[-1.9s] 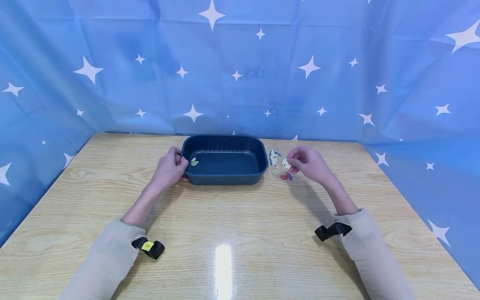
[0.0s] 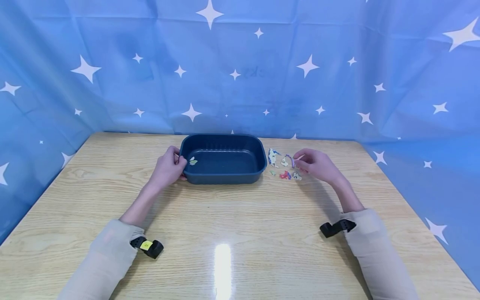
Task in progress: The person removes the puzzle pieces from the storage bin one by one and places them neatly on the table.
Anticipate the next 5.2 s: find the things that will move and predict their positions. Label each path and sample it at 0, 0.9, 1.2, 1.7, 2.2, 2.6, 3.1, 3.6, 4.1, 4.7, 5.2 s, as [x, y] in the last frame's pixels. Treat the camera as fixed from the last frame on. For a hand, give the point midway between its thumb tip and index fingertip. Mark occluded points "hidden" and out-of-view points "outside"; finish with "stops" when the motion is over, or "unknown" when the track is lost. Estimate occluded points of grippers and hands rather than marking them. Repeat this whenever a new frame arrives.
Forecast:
green leaf-shaped puzzle piece: [193, 163] [193, 163] [193, 163] [193, 163] [193, 163] [193, 163] [193, 162] [195, 163] [197, 162] [200, 162] [203, 152]
right hand: [301, 161] [263, 153] [250, 153] [228, 153] [209, 156] [200, 161] [199, 164] [200, 166] [203, 167] [202, 162] [208, 152]

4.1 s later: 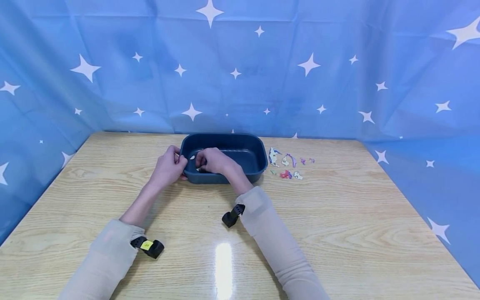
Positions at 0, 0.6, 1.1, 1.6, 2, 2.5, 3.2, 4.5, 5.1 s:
green leaf-shaped puzzle piece: [197, 162] [200, 161] [203, 152] [214, 150] [240, 147] [272, 149] [300, 161] [306, 174] [306, 174]
right hand: [203, 167] [203, 161] [208, 152] [222, 150] [248, 149] [279, 150] [309, 162] [311, 164] [290, 154]

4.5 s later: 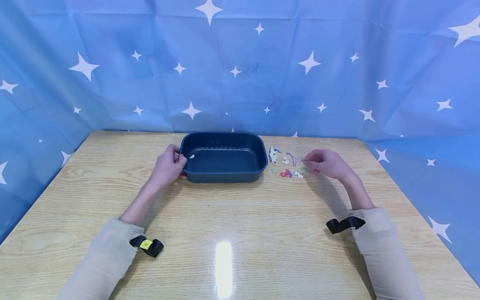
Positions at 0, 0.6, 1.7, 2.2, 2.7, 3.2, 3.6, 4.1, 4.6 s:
tiny pale oval puzzle piece: [192, 157] [192, 157] [192, 157] [192, 157] [192, 157] [196, 161] [199, 165] [199, 167] [199, 161]
right hand: [311, 163] [290, 153] [240, 149] [223, 148] [204, 153] [197, 159] [202, 163] [203, 166] [203, 161]

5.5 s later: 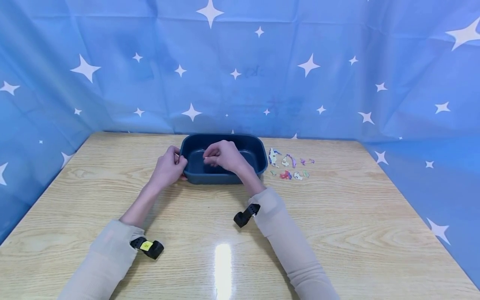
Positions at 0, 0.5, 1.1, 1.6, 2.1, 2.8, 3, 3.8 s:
tiny pale oval puzzle piece: [205, 161] [214, 158] [230, 155] [251, 150] [278, 151] [308, 165] [312, 171] [317, 176]
right hand: [210, 160] [219, 156] [235, 156] [256, 151] [285, 153] [315, 162] [319, 168] [322, 173]

